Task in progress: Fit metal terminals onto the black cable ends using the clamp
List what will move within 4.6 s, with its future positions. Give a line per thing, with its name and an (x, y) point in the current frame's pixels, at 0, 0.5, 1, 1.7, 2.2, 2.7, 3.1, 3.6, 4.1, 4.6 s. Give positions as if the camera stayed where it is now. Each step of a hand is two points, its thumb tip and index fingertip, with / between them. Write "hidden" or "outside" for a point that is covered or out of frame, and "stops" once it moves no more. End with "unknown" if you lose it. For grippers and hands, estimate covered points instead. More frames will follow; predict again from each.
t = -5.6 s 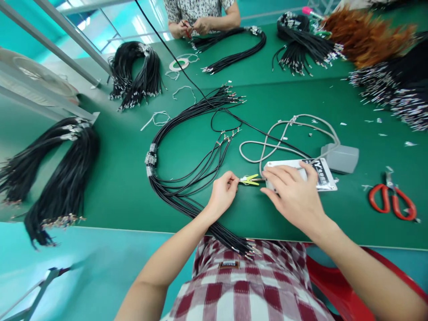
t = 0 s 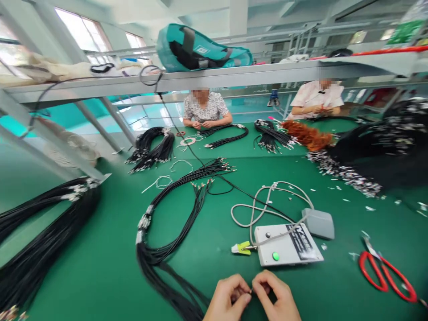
black cable with stripped end: (242, 292) (239, 288) (240, 290) (237, 289) (236, 287) (232, 283) (230, 284) (233, 284) (234, 283) (219, 258)
left hand: (253, 297)/(248, 297) (246, 290)/(246, 293) (248, 286)/(246, 293) (247, 289)/(243, 293) (248, 286)/(240, 287) (242, 283)/(235, 284) (240, 284)/(236, 277) (243, 278)/(239, 281) (242, 279)/(240, 285) (226, 256)/(224, 260)
right hand: (253, 282)/(254, 292) (260, 276)/(257, 280) (259, 283)/(256, 284) (252, 282)/(250, 285) (251, 279)/(248, 284) (244, 278)/(242, 280) (239, 280)/(239, 286) (247, 284)/(244, 291) (249, 287)/(248, 278) (245, 254)/(242, 249)

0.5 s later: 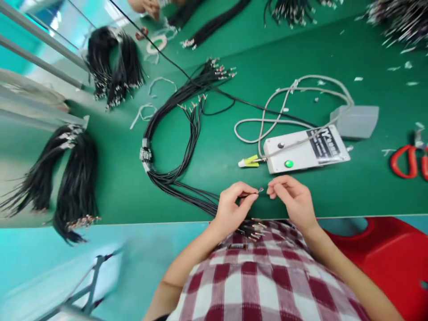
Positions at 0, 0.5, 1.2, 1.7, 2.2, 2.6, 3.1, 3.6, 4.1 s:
black cable with stripped end: (249, 193) (250, 195) (247, 195) (246, 194) (242, 191) (240, 192) (243, 192) (244, 191) (226, 174)
left hand: (256, 194)/(256, 196) (258, 193)/(256, 197) (257, 194)/(253, 197) (258, 192)/(250, 194) (252, 190)/(245, 192) (249, 192)/(246, 187) (253, 187)/(249, 189) (252, 188)/(250, 191) (233, 172)/(233, 175)
right hand: (272, 184)/(268, 186) (271, 189)/(267, 190) (263, 189)/(261, 191) (261, 188)/(259, 191) (254, 187)/(252, 188) (249, 189)/(249, 193) (257, 191)/(255, 195) (259, 192)/(258, 186) (254, 168)/(251, 164)

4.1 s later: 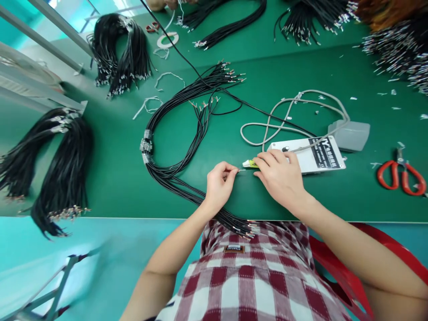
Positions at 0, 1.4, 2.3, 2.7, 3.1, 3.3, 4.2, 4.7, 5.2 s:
black cable with stripped end: (231, 172) (235, 167) (232, 168) (209, 148) hidden hidden hidden hidden hidden
looped grey cord: (290, 115) (290, 115) (290, 115) (290, 115) (290, 115) (290, 115) (313, 106) stops
left hand: (239, 170)/(237, 174) (239, 165)/(240, 170) (236, 164)/(236, 168) (202, 131)/(199, 136) (198, 120)/(190, 114) (241, 146)/(246, 144) (267, 130)/(276, 124) (212, 202)/(213, 202) (203, 186)/(202, 192)
right hand: (259, 168)/(256, 164) (260, 160)/(260, 166) (292, 181)/(294, 185) (283, 198)/(281, 197) (279, 199)/(274, 198) (279, 199)/(273, 198) (283, 196)/(276, 191) (280, 183)/(275, 177) (270, 193)/(265, 186)

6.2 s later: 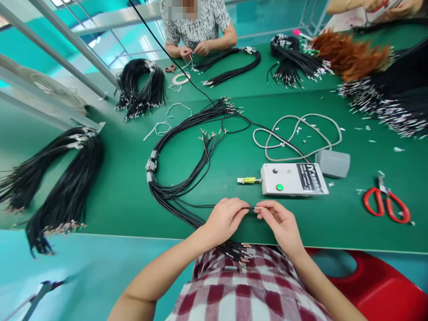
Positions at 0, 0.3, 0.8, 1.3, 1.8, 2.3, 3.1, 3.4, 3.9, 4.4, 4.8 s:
black cable with stripped end: (204, 206) (206, 206) (206, 207) (206, 209) (208, 210) (206, 212) (206, 201) (207, 200) (209, 199) (210, 197) (200, 181)
left hand: (248, 210)/(251, 210) (253, 208)/(257, 212) (252, 207)/(254, 212) (252, 205)/(250, 209) (256, 205)/(256, 203) (245, 200)/(247, 204) (232, 178)/(233, 183) (232, 178)/(233, 183) (234, 178)/(235, 182) (233, 178)/(235, 182) (215, 166)/(215, 169)
right hand: (261, 208)/(258, 206) (261, 207)/(257, 207) (260, 205)/(257, 207) (258, 203)/(254, 206) (252, 204)/(252, 208) (255, 204)/(253, 205) (253, 179)/(251, 179) (255, 176)/(253, 182) (253, 178)/(250, 180) (282, 200)/(281, 202) (280, 206)/(277, 204)

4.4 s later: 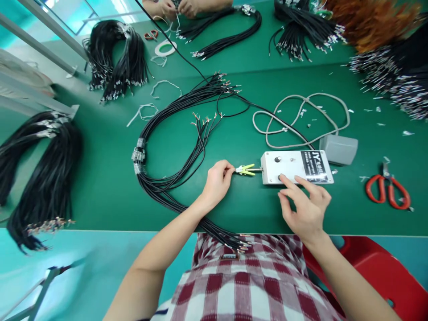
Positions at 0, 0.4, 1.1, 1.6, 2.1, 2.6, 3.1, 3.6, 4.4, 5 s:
black cable with stripped end: (206, 191) (195, 174) (209, 165) stops
black cable with stripped end: hidden hidden (221, 229) (233, 208) (230, 204) (229, 201) (229, 201) (229, 201) (221, 179) (226, 171)
left hand: (232, 168)/(233, 173) (211, 155)/(211, 159) (223, 232)/(224, 232) (237, 210)/(237, 212) (241, 203)/(241, 204) (238, 198)/(236, 202) (238, 200)/(240, 191) (236, 197)/(236, 200) (232, 175)/(228, 179) (235, 168)/(232, 171)
right hand: (284, 192)/(284, 194) (281, 198)/(280, 196) (271, 207)/(266, 203) (258, 206)/(254, 200) (249, 194)/(247, 196) (248, 194)/(243, 196) (239, 197)/(240, 201) (243, 198)/(243, 203) (253, 171)/(250, 170) (250, 168)/(248, 171)

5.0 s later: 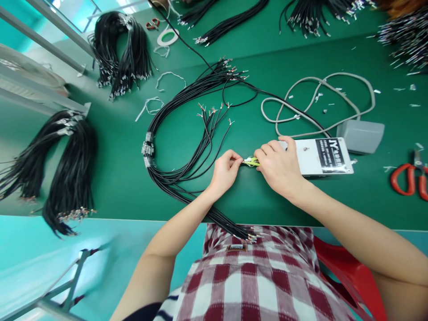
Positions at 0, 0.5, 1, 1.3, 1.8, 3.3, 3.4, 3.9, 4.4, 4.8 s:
black cable with stripped end: (233, 162) (234, 162) (197, 138) hidden hidden hidden hidden hidden hidden hidden
black cable with stripped end: hidden hidden hidden hidden (221, 214) (244, 192) (244, 192) (245, 192) (242, 189) (234, 177)
left hand: (243, 159)/(240, 162) (243, 159)/(240, 163) (201, 122)/(199, 128) (202, 124)/(197, 117) (224, 214)/(223, 219) (258, 191)/(249, 193) (258, 192)/(249, 193) (259, 188)/(254, 190) (250, 187)/(248, 189) (242, 174)/(242, 177)
right hand: (259, 158)/(257, 162) (292, 184)/(295, 185) (284, 196)/(285, 193) (280, 198)/(277, 194) (276, 199)/(273, 195) (258, 190)/(257, 189) (258, 190)/(256, 185) (253, 191)/(254, 196) (258, 191)/(256, 183) (260, 172)/(258, 168)

